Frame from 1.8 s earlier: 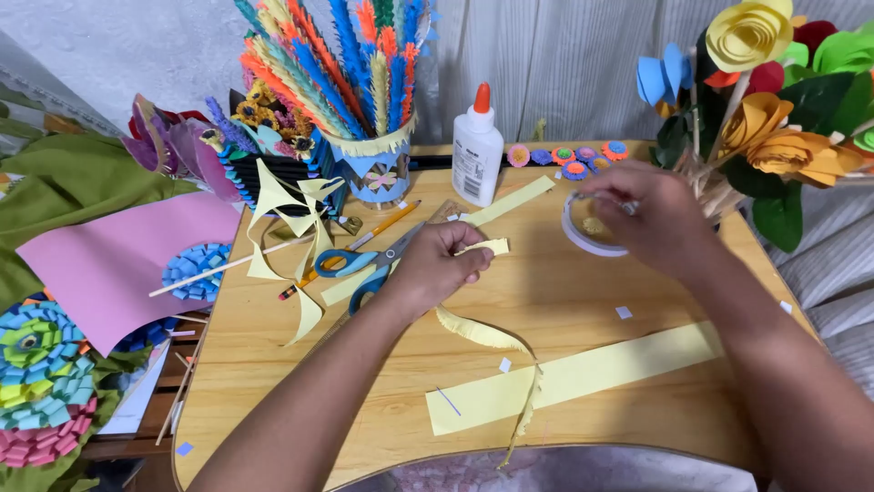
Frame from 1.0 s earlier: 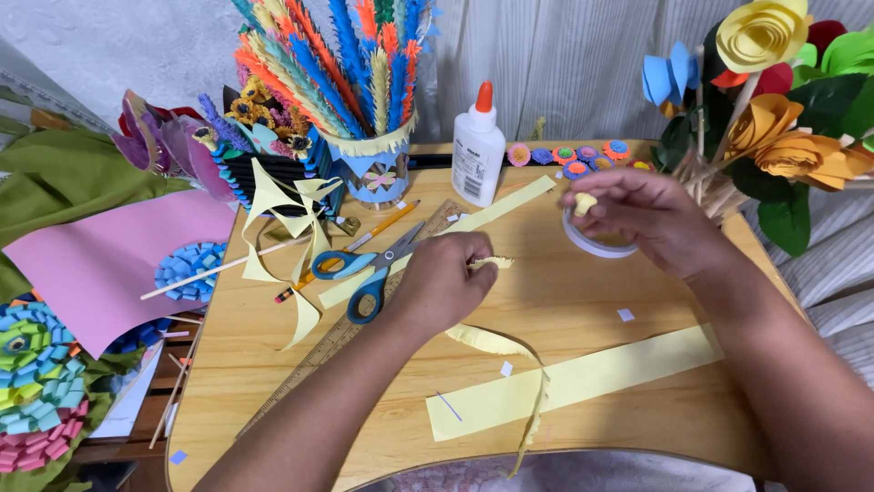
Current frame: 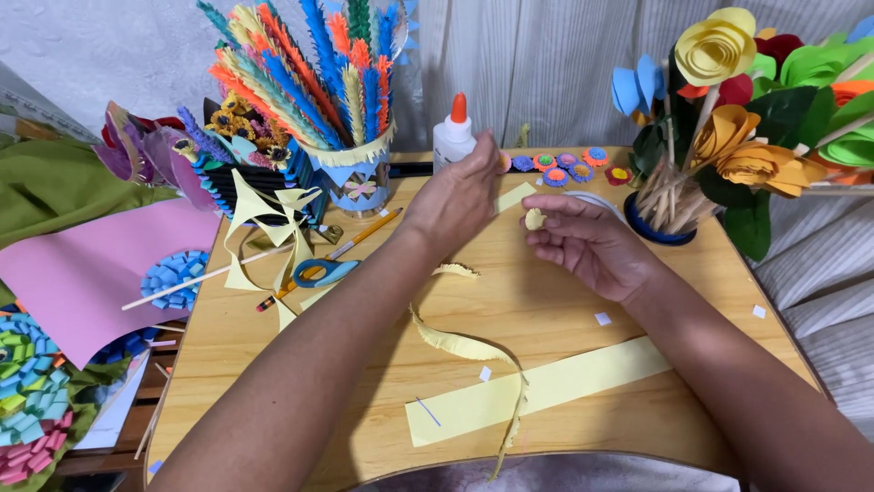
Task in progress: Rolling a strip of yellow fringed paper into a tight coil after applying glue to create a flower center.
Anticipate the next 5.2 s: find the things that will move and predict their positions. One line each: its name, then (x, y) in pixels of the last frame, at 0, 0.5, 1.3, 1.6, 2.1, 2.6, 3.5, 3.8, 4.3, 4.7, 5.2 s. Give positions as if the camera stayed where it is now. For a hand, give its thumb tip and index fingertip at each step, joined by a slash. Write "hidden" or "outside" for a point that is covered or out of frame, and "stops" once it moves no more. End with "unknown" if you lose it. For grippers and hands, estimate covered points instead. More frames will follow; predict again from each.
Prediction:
white glue bottle with orange cap: (455, 150) (494, 164) (412, 176) stops
small yellow paper coil: (534, 219) (541, 216) (525, 230) (516, 241) (503, 252) stops
left hand: (470, 195)/(483, 173) (513, 163)/(513, 152) (422, 177)/(404, 164) (435, 185)/(408, 168) (430, 189)/(400, 160) (432, 191)/(403, 157) (433, 193)/(404, 157) stops
right hand: (550, 224)/(528, 199) (554, 211)/(539, 196) (534, 249)/(520, 213) (519, 263)/(508, 229) (502, 274)/(502, 238) (496, 277)/(499, 238) stops

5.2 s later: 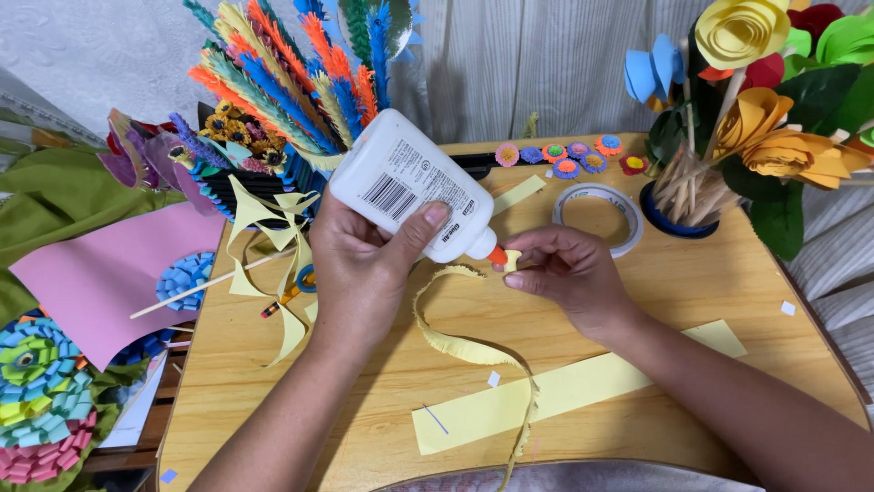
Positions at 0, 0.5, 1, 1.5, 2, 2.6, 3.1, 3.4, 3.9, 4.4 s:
white glue bottle with orange cap: (414, 189) (402, 176) (501, 135) (479, 137) (474, 139) (460, 134) (445, 136) (449, 158) stops
small yellow paper coil: (512, 260) (510, 254) (499, 272) (498, 273) (502, 262) stops
left hand: (437, 209)/(399, 165) (423, 204)/(378, 158) (544, 163)/(547, 165) (476, 167)/(476, 163) (479, 171)/(493, 162) (469, 165)/(479, 155) (463, 182)/(459, 168) (496, 256)/(495, 233) (471, 278)/(473, 270) (471, 277)/(483, 275)
right hand: (506, 282)/(511, 247) (502, 277)/(505, 240) (500, 292)/(496, 262) (502, 291)/(496, 262) (506, 268)/(497, 249) (508, 268)/(501, 248) (512, 270)/(505, 248) (509, 266)/(506, 241) (507, 266)/(501, 229) (511, 272)/(502, 233)

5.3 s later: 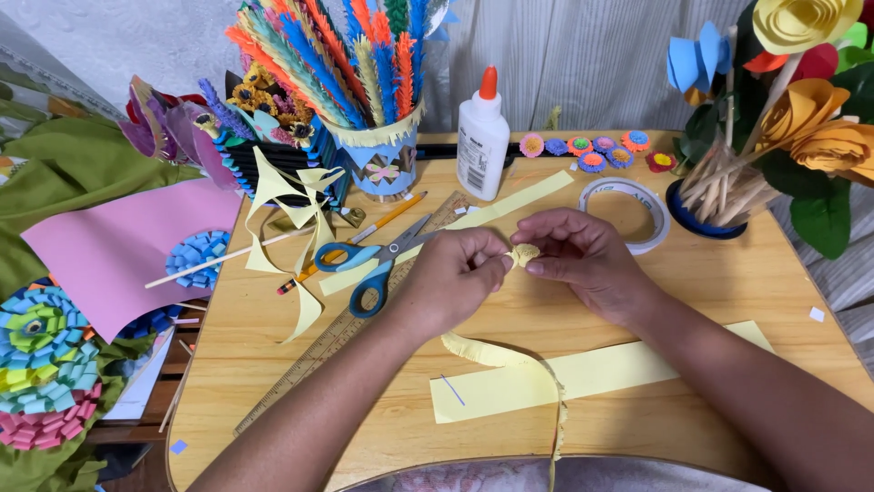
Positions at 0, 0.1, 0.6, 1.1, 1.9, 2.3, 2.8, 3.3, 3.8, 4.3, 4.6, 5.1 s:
left hand: (500, 266)/(512, 271) (500, 266)/(514, 269) (498, 268)/(512, 271) (501, 267)/(516, 262) (501, 266)/(506, 260) (500, 269)/(509, 262) (497, 265)/(509, 262) (495, 267)/(507, 267) (497, 272)/(507, 272) (497, 273)/(511, 269) (501, 275)/(511, 262) (507, 276)/(516, 249)
right hand: (525, 270)/(522, 224) (526, 271)/(522, 225) (522, 274)/(518, 224) (522, 278)/(518, 222) (525, 276)/(518, 224) (527, 274)/(518, 239) (533, 267)/(520, 241) (533, 275)/(519, 245) (529, 281)/(514, 243) (524, 285)/(513, 233) (520, 287)/(512, 229) (520, 281)/(520, 223)

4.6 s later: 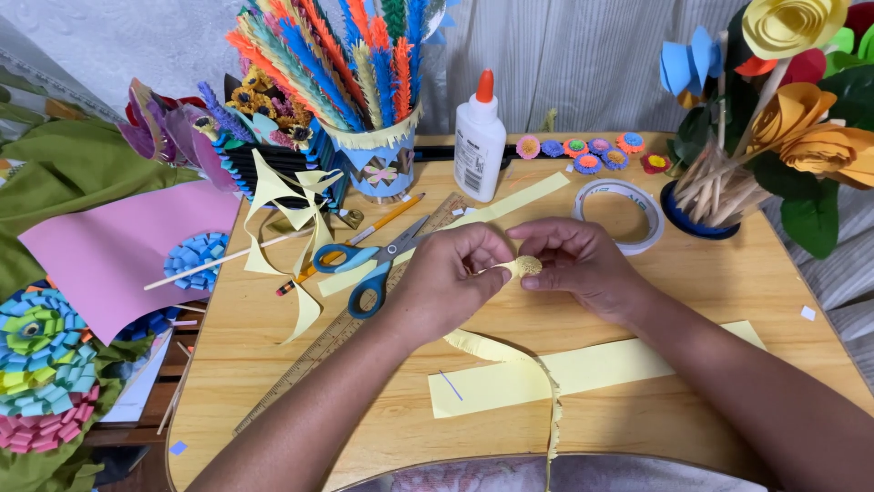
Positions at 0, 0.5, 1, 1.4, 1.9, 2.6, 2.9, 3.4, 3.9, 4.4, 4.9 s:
small yellow paper coil: (527, 265) (528, 260) (527, 260) (525, 256) (514, 251) (513, 250) (511, 253) (515, 260) (516, 257) stops
long fringed yellow paper strip: (490, 348) (497, 351) (499, 358) (502, 362) (501, 359) (495, 354) stops
left hand: (500, 276)/(510, 262) (506, 276)/(515, 249) (507, 277)/(509, 233) (512, 280)/(511, 230) (508, 260)/(505, 239) (504, 263)/(506, 246) (506, 261)/(507, 243) (514, 263)/(515, 247) (515, 258)/(514, 242) (514, 258)/(513, 244) (509, 251)/(509, 237)
right hand: (519, 287)/(511, 229) (519, 282)/(519, 223) (519, 280)/(521, 222) (520, 272)/(547, 248) (519, 271)/(536, 257) (523, 260)/(531, 237) (529, 262)/(533, 231) (521, 270)/(521, 245) (516, 266)/(515, 246) (520, 264)/(521, 246) (523, 267)/(526, 251)

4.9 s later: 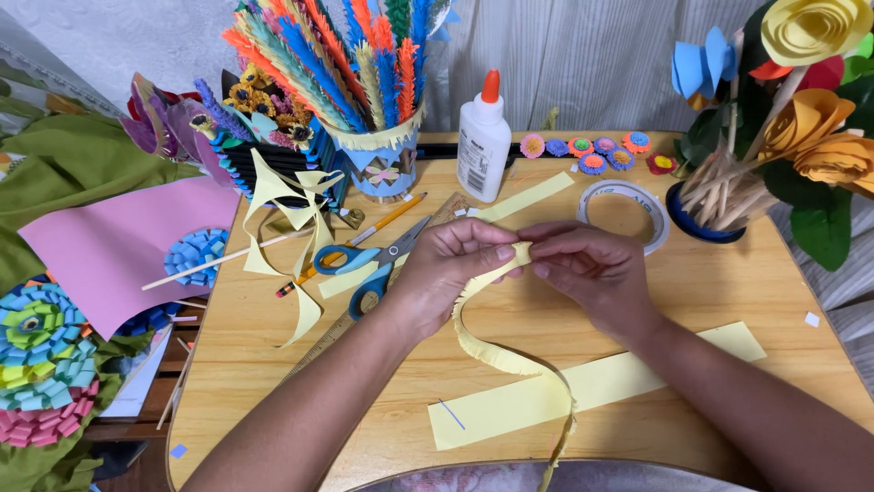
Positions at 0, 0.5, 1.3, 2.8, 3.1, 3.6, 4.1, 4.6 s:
left hand: (516, 251)/(515, 237) (518, 253)/(515, 239) (509, 262)/(501, 220) (494, 251)/(499, 210) (508, 265)/(497, 213) (503, 263)/(494, 217) (506, 259)/(488, 217) (496, 270)/(502, 215)

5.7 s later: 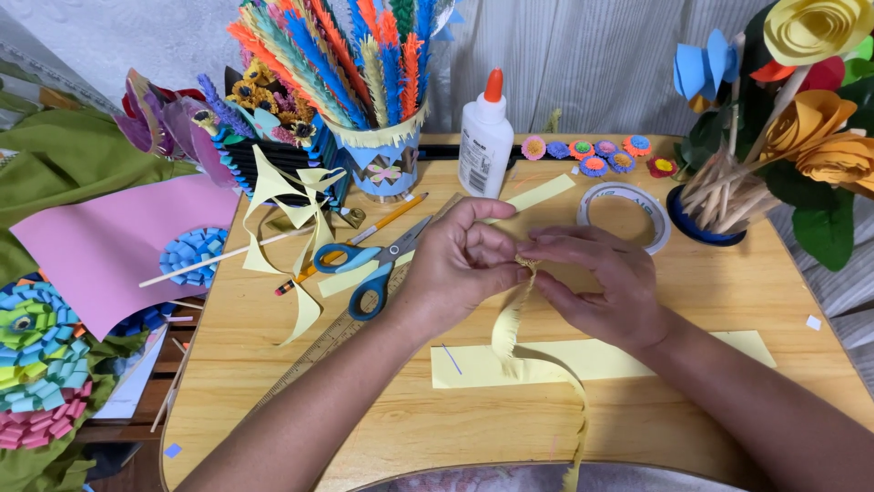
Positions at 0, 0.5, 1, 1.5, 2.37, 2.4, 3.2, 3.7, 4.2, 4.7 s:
small yellow paper coil: (526, 260) (515, 244) (515, 239) (515, 239) (524, 242) (524, 244) (521, 251) stops
long fringed yellow paper strip: (518, 361) (521, 358) (530, 355) (554, 337) (568, 338) stops
left hand: (525, 275)/(511, 214) (518, 260)/(513, 219) (515, 252)/(509, 230) (520, 249)/(510, 232) (518, 250)/(523, 234) (517, 250)/(521, 235) (513, 261)/(517, 248) (520, 261)/(525, 254) (514, 263)/(524, 256) (514, 262)/(519, 248)
right hand: (529, 274)/(534, 245) (525, 269)/(548, 225) (523, 269)/(526, 241) (537, 242)/(531, 246) (534, 259)/(539, 244) (534, 260)/(537, 246) (532, 262)/(537, 245) (531, 260)/(534, 247) (530, 261)/(535, 249) (530, 270)/(530, 263)

